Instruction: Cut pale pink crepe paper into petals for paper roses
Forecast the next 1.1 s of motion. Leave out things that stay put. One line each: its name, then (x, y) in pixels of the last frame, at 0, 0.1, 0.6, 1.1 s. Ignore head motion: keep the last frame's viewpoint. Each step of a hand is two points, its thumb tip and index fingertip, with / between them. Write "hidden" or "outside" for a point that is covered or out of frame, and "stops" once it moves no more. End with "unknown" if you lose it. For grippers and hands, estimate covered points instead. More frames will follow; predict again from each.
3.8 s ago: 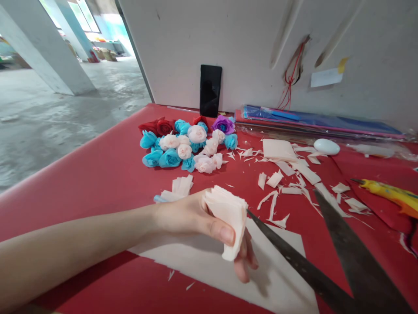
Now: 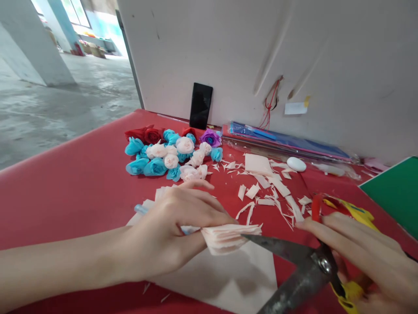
scissors with red and yellow handles: (325, 264) (324, 264) (331, 262) (337, 266)
left hand: (226, 226)/(248, 238) (227, 225)/(250, 237) (230, 223)/(252, 236) (250, 241)/(270, 233)
right hand: (345, 253)/(307, 233) (345, 251)/(307, 233) (353, 246)/(316, 230) (352, 247)/(317, 231)

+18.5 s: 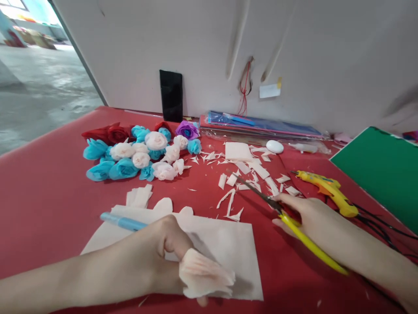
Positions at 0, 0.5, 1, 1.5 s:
folded stack of pale pink crepe paper: (205, 275) (198, 254) (240, 224) (251, 234)
scissors with red and yellow handles: (282, 212) (263, 214) (290, 225) (290, 225)
left hand: (215, 295)/outside (224, 260)/(225, 276) (265, 242)/(255, 278) (256, 220)/(260, 250)
right hand: (276, 217)/(274, 216) (289, 226)/(263, 207) (239, 255)/(240, 281) (242, 254)/(242, 275)

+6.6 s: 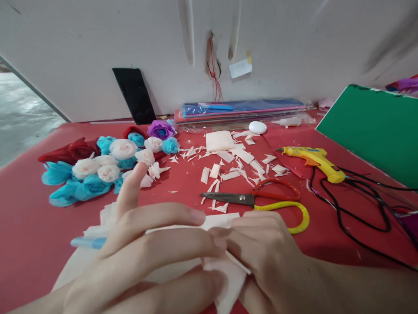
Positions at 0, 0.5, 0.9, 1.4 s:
folded stack of pale pink crepe paper: (229, 275) (229, 270) (232, 270) (230, 263)
right hand: (225, 262)/(218, 278) (233, 253)/(218, 248) (245, 259)/(224, 272) (221, 251)/(235, 288)

